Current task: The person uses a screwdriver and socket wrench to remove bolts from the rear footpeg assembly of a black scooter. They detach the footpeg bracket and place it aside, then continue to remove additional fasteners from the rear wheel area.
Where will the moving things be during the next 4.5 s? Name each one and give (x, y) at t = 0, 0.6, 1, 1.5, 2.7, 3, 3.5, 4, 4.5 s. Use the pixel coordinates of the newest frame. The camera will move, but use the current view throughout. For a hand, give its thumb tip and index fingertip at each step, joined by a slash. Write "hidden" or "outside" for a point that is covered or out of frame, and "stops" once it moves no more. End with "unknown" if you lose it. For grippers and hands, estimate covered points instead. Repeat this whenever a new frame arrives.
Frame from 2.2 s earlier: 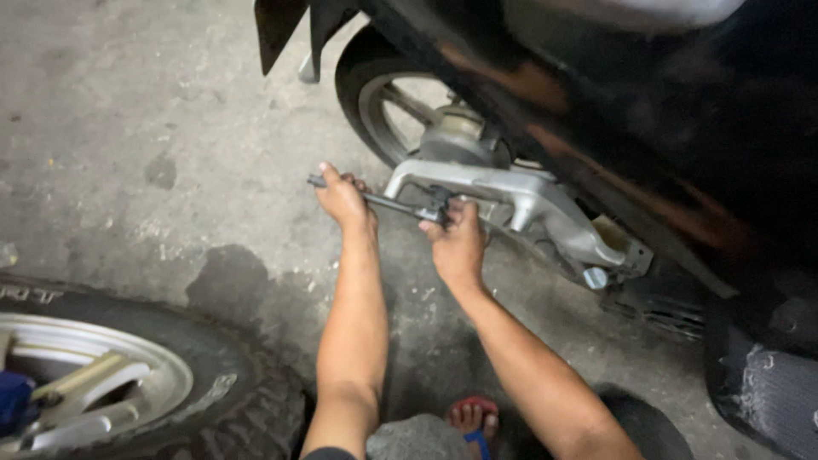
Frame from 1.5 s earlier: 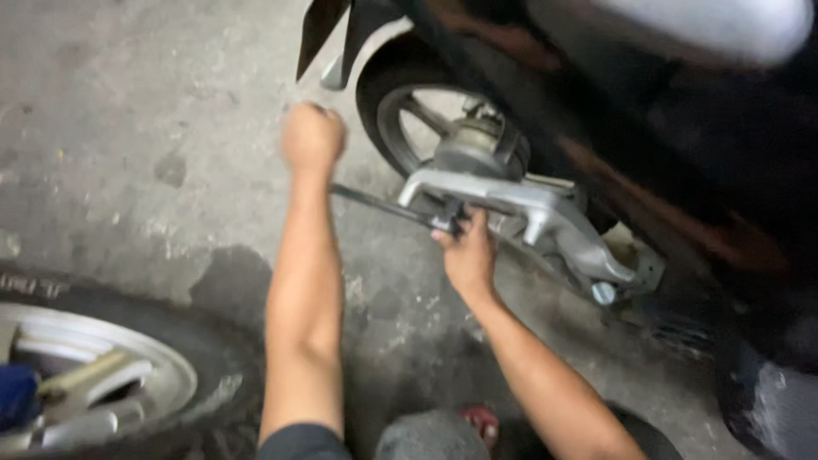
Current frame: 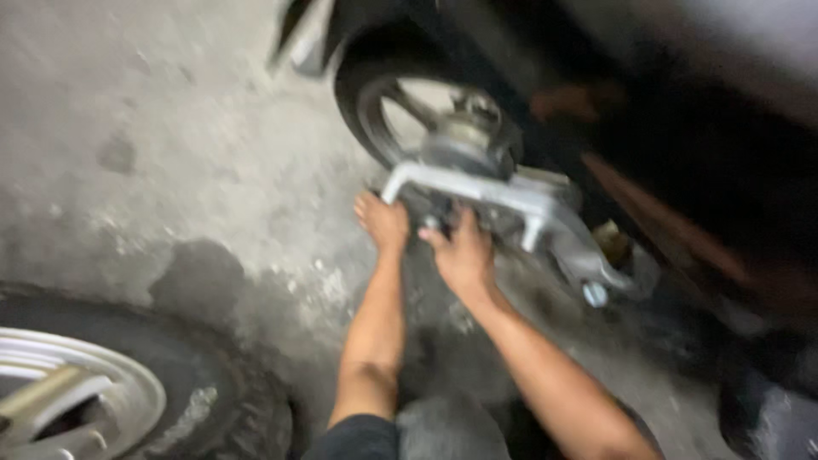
ratchet wrench: (406, 216) (413, 227) (423, 231) (426, 226) (439, 236) (420, 225) (459, 248) (445, 277) (554, 350)
black socket: (442, 208) (441, 201) (437, 200) (433, 192) stops
left hand: (397, 199)/(377, 194) (407, 199)/(408, 199) (444, 224)/(427, 215) (445, 220)/(424, 202) (447, 229)/(436, 226) (432, 221)/(423, 207) (456, 233)/(441, 228) (451, 245)/(429, 244) (435, 191)/(427, 201)
right hand: (422, 232)/(453, 205) (423, 227)/(456, 202) (475, 278)/(486, 255) (528, 343)/(527, 330) (502, 340)/(499, 330) (500, 342)/(498, 332) (489, 343)/(489, 333) (448, 292)/(470, 264) (524, 352)/(530, 342)

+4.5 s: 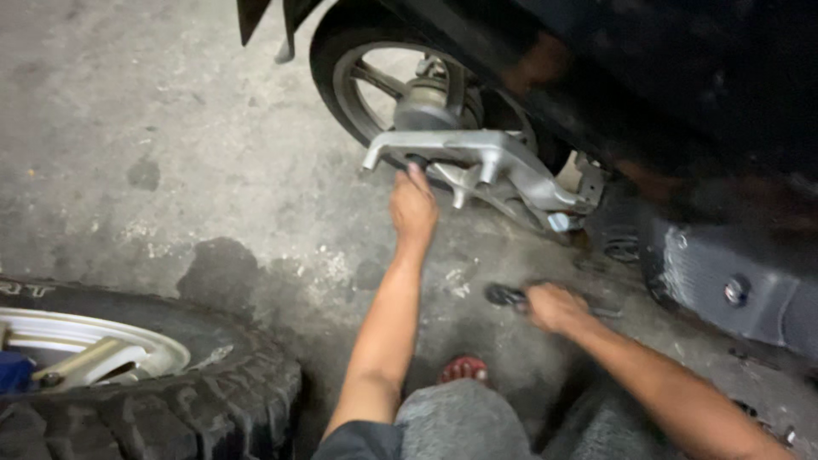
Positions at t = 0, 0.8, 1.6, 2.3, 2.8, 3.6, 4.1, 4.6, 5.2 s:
ratchet wrench: (550, 304) (563, 329) stops
black socket: (417, 162) (414, 164) (413, 168) (411, 170) (412, 169) (412, 170) (408, 188) (425, 201) (487, 277)
left hand: (416, 163)/(412, 176) (402, 162)/(419, 179) (399, 166)/(408, 169) (397, 165)/(408, 164) (398, 161)/(418, 172) (402, 163)/(411, 158) (391, 172)/(410, 165) (432, 204)/(440, 197) (506, 285)/(492, 264)
right hand: (523, 311)/(529, 303) (537, 254)/(548, 242) (527, 253)/(524, 247) (527, 254)/(521, 252) (526, 255)/(520, 253) stops

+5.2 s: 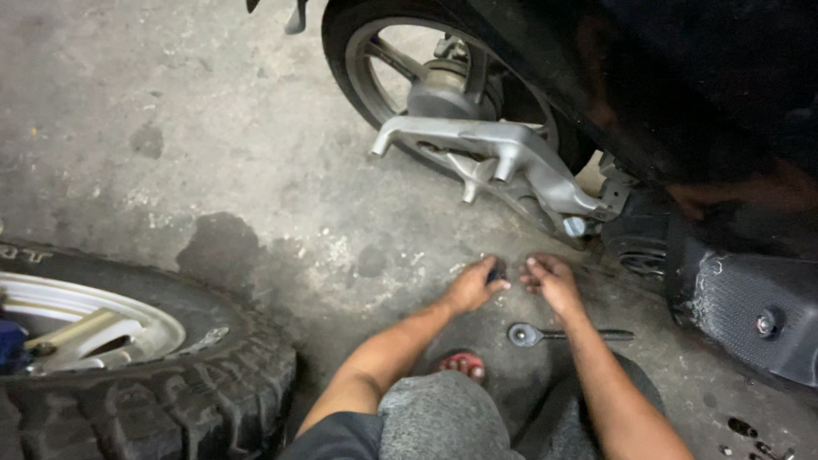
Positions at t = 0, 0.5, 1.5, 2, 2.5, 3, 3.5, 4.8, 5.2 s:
left hand: (512, 283)/(499, 261) (429, 176)/(422, 167) (401, 127)/(427, 116) (402, 125)/(430, 114) (414, 124)/(430, 122) (411, 122)/(430, 122) (407, 126)/(429, 125) (604, 239)/(588, 214) (608, 237)/(585, 221)
right hand: (530, 257)/(526, 255) (537, 255)/(536, 244) (484, 167)/(494, 172) (482, 165)/(493, 171) (483, 172)/(495, 159) (481, 174)/(488, 173) (543, 235)/(535, 227) (608, 280)/(616, 246) (592, 282)/(592, 262)

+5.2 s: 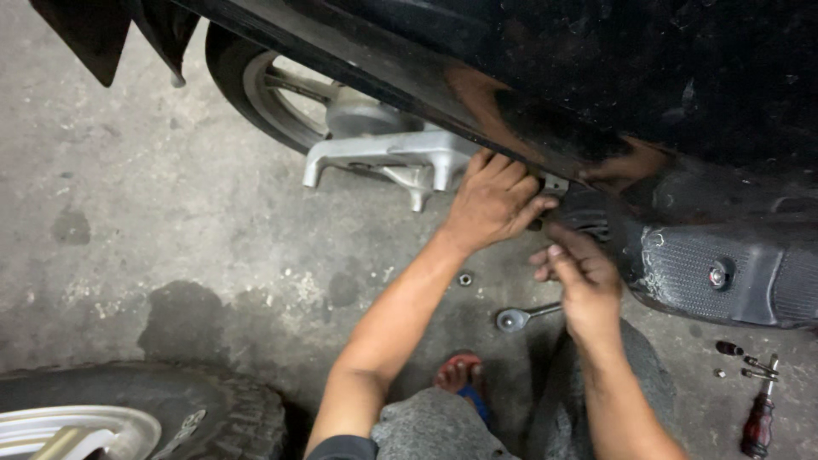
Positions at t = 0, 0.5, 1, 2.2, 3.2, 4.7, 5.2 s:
left hand: (554, 205)/(528, 194) (550, 210)/(530, 185) (550, 214)/(534, 186) (326, 132)/(332, 148) (312, 182)/(342, 158) (330, 148)/(354, 133) (339, 156)/(295, 131)
right hand: (553, 249)/(548, 228) (520, 236)/(541, 212) (531, 231)/(533, 218) (420, 120)/(442, 135) (424, 129)/(444, 120) (444, 169)/(465, 132) (432, 216)/(450, 185)

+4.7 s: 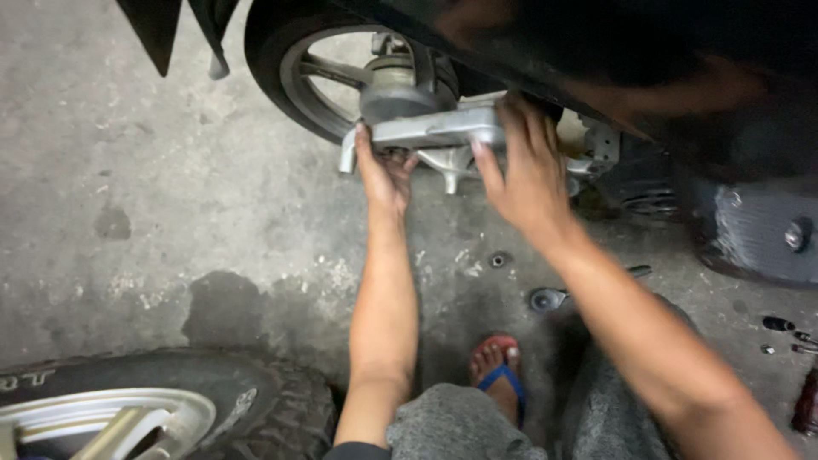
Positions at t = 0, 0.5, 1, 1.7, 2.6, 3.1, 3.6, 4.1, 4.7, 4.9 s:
left hand: (359, 133)/(380, 118) (368, 140)/(324, 117) (408, 154)/(374, 115) (404, 155)/(368, 130) (395, 157)/(377, 130) (397, 159)/(383, 132) (399, 159)/(388, 130) (395, 156)/(387, 135) stops
right hand: (482, 145)/(503, 107) (465, 196)/(483, 164) (466, 183)/(475, 172) (475, 164)/(474, 158) (477, 166)/(477, 159) (476, 166)/(477, 157) (478, 163)/(478, 152) (483, 169)/(482, 163) (478, 171)/(478, 161) (477, 169)/(475, 154)

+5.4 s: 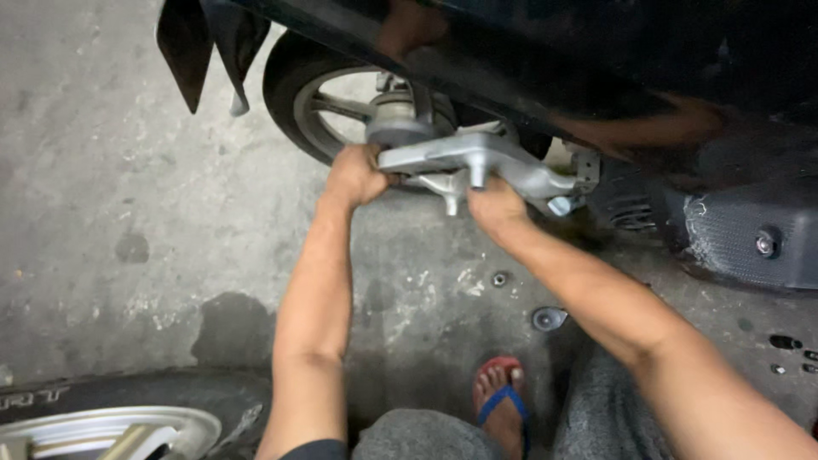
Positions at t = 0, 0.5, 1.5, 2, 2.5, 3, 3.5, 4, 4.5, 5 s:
silver footpeg bracket: (478, 160) (479, 161) (476, 165) (416, 164) (441, 157) (470, 149) (479, 145) (479, 142) (477, 142) (479, 156)
red and black screwdriver: outside outside outside outside (817, 437) (601, 318) (441, 220) (458, 209) (456, 200) (454, 202)
left hand: (396, 182)/(386, 161) (398, 188)/(388, 164) (395, 188)/(384, 166) (369, 194)/(347, 156) unknown
right hand: (477, 193)/(474, 184) (475, 194)/(475, 177) (478, 197)/(477, 183) (539, 294)/(544, 271) (792, 433)/outside (609, 342)/(621, 310) (446, 231)/(452, 204) (466, 212)/(464, 184) (470, 206)/(455, 176) (461, 213)/(457, 190)

